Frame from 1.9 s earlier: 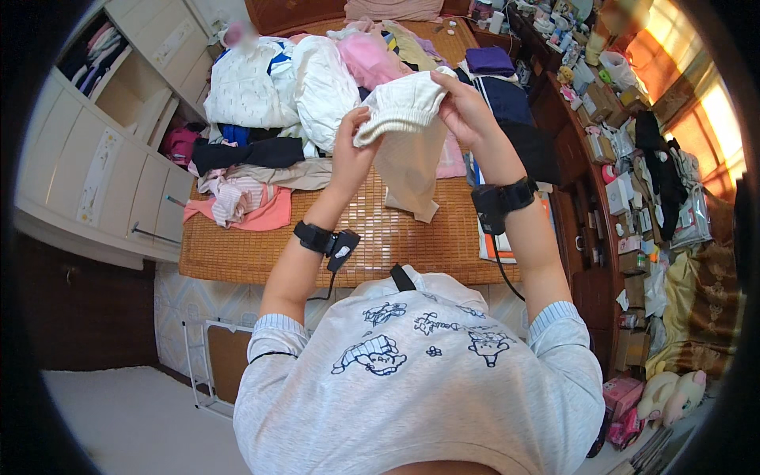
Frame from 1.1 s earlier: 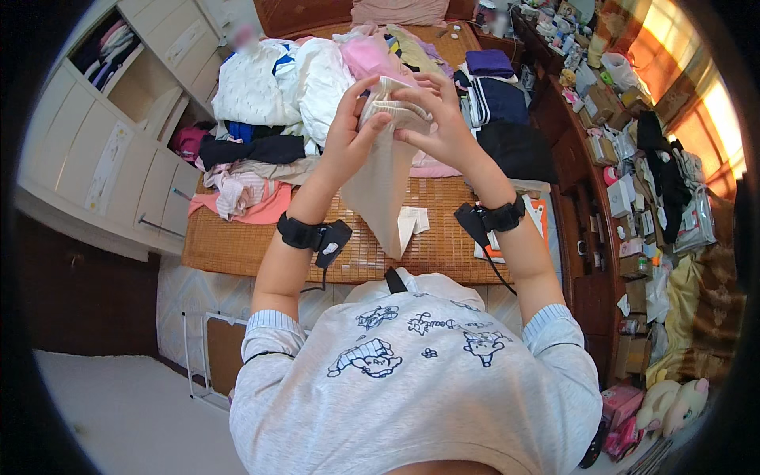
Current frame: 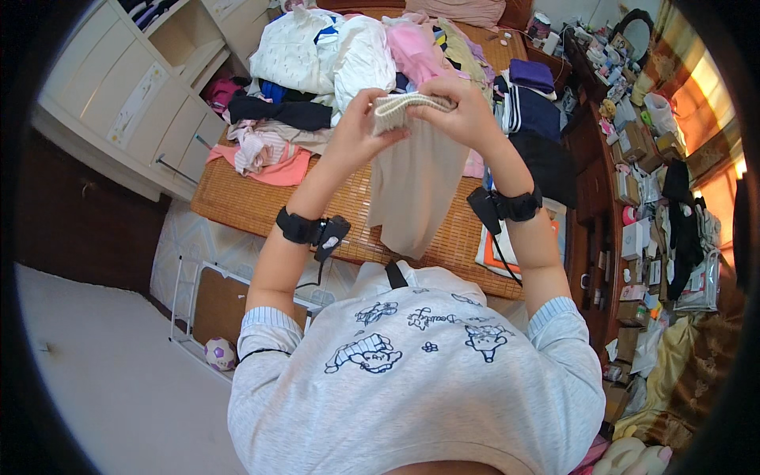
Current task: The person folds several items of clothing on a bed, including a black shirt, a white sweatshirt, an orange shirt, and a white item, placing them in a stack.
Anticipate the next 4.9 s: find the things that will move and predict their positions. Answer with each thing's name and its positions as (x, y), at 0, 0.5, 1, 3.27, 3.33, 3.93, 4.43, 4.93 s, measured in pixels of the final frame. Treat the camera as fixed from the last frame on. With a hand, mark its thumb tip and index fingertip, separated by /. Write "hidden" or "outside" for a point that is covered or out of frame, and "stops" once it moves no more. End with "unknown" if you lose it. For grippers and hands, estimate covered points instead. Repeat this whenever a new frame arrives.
white ribbed pants: (416, 172) (407, 125) (424, 132) (469, 133) (473, 133) (448, 125) (442, 113) (480, 73)
left hand: (404, 129)/(390, 100) (361, 44)/(362, 31) (393, 43)/(390, 27) outside outside outside (351, 48)/(368, 17) outside
right hand: (414, 112)/(421, 98) (452, 51)/(450, 37) (445, 44)/(449, 31) unknown

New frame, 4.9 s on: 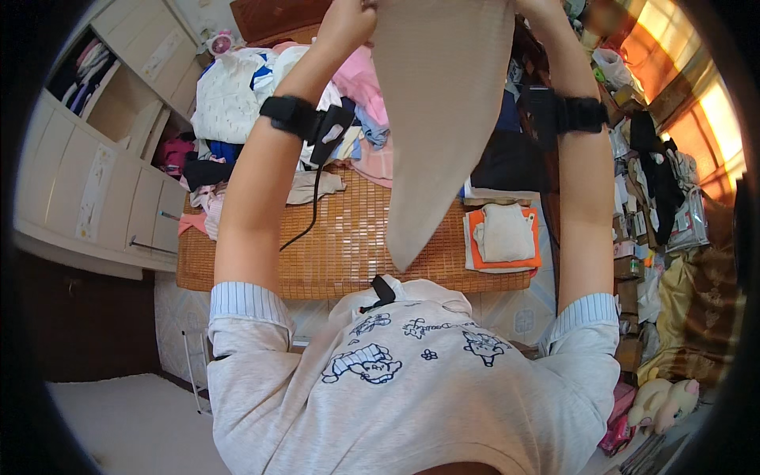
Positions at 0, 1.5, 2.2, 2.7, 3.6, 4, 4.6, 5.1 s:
white ribbed pants: (437, 113) (347, 252) (303, 270) (316, 240) (349, 242) (370, 249) stops
left hand: (366, 6)/outside (277, 318)/(268, 301) (208, 314)/(206, 301) (256, 240)/(252, 224) (352, 297)/(355, 286) (346, 285)/(341, 277) (344, 286)/(338, 278) (331, 256)/(333, 249)
right hand: outside (309, 319)/(304, 303) (382, 249)/(384, 234) (405, 260)/(411, 239) (358, 241)/(365, 235) (414, 231)/(417, 229) (431, 248)/(440, 247) (388, 262)/(405, 240)

